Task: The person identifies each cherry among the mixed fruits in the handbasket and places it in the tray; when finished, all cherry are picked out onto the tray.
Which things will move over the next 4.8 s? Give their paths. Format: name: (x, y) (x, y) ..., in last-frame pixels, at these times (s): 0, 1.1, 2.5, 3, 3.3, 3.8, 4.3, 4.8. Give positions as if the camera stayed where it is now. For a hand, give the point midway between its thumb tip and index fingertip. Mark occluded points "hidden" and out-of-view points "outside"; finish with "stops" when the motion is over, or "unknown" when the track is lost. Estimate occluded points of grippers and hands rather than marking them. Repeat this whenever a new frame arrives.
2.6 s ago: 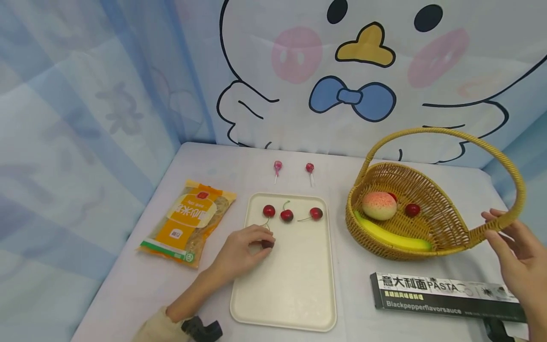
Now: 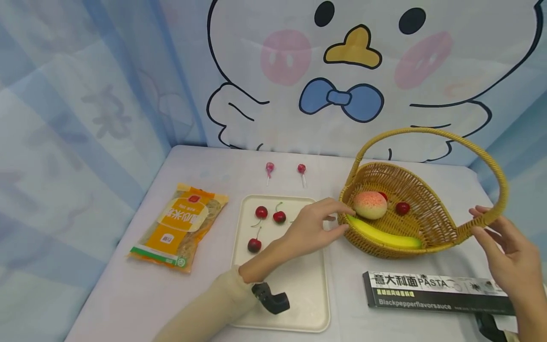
red cherry: (402, 208) hidden hidden hidden hidden (417, 201) (403, 210) (375, 214)
left hand: (351, 220) (420, 220) (438, 206) (438, 212) (423, 220) (420, 206) (409, 215) (382, 219)

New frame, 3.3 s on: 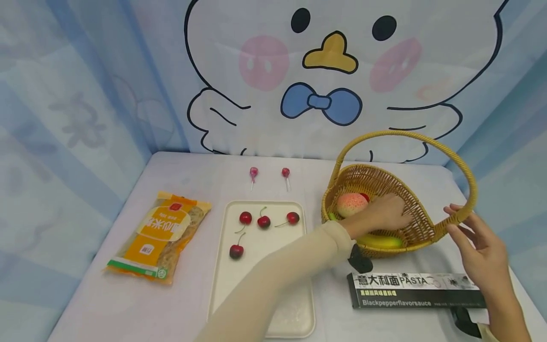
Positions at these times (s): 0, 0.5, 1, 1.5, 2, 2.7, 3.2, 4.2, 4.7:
red cherry: hidden (396, 201) (382, 210) (355, 215) (332, 226) (288, 229) (265, 236) (260, 248) (259, 242)
left hand: (403, 219) (399, 205) (388, 215) (363, 220) (337, 229) (294, 234) (272, 241) (269, 251) (280, 241)

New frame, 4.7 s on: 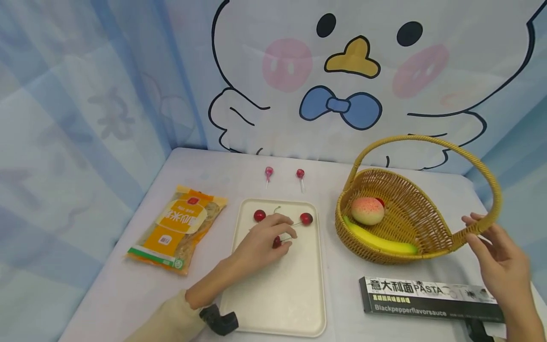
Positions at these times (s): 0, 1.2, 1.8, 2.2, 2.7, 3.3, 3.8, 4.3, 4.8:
left hand: (294, 240) (337, 224) (369, 222) (381, 215) (399, 216) (408, 207) (417, 194) (420, 187) (417, 195)

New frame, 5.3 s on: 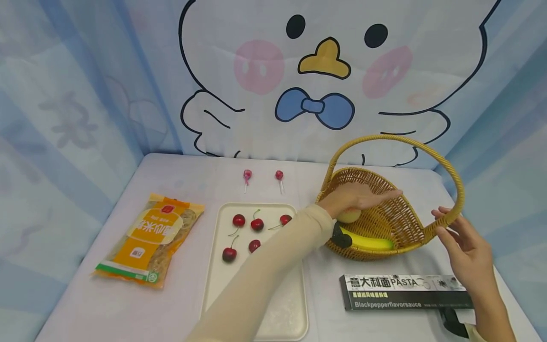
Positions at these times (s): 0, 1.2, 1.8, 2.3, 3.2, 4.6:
red cherry: hidden (369, 193) (365, 196) (350, 207) (293, 220) (277, 243)
left hand: (385, 196) (375, 198) (373, 202) (358, 213) (300, 228) (277, 243)

